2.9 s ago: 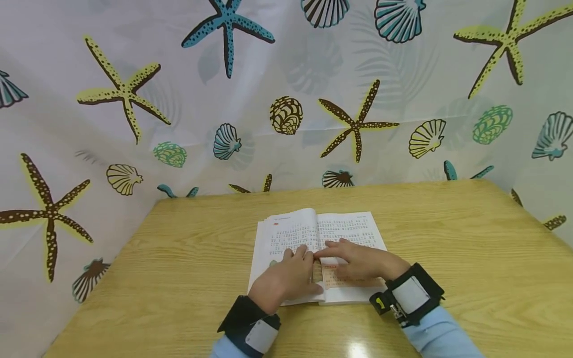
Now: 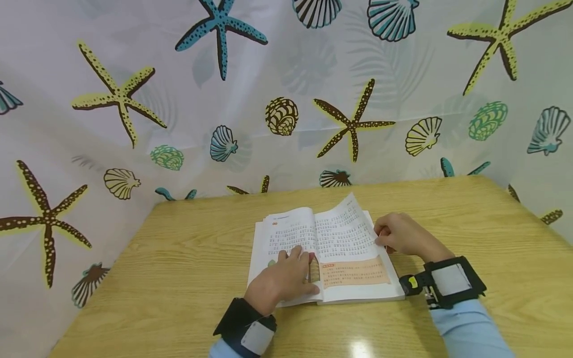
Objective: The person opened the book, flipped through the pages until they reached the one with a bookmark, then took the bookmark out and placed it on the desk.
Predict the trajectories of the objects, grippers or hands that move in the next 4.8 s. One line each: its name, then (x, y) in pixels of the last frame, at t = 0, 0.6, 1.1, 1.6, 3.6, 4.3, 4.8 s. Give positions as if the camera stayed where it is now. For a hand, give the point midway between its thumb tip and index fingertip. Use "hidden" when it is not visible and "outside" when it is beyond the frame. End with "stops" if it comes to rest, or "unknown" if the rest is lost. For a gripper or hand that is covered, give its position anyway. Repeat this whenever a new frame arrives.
left hand: (314, 268) (318, 269) (292, 235) (313, 267) stops
right hand: (371, 236) (323, 258) (320, 262) (320, 262) (378, 248) (370, 241) (372, 242)

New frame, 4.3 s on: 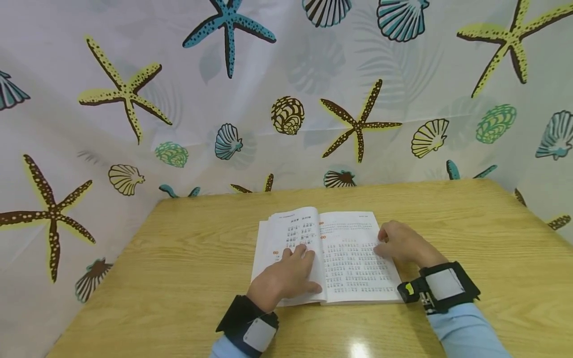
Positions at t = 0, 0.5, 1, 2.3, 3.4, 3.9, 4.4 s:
right hand: (375, 243) (376, 244) (376, 240) (369, 229) (327, 257) (321, 262) (321, 261)

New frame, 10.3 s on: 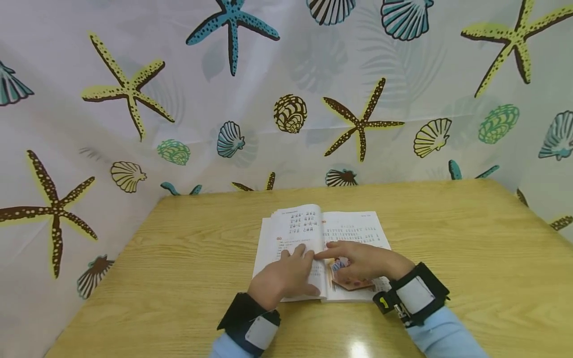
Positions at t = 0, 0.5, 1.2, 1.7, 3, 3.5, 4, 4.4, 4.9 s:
right hand: (322, 263) (339, 260) (371, 249) (381, 246) (364, 227) (326, 257) stops

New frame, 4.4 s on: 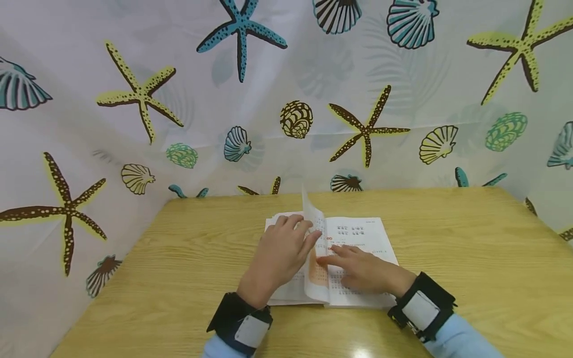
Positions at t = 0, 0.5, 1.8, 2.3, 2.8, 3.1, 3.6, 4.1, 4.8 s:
left hand: (314, 226) (315, 273) (318, 279) (318, 280) (318, 281) (319, 277) (311, 253) (320, 266) (320, 270)

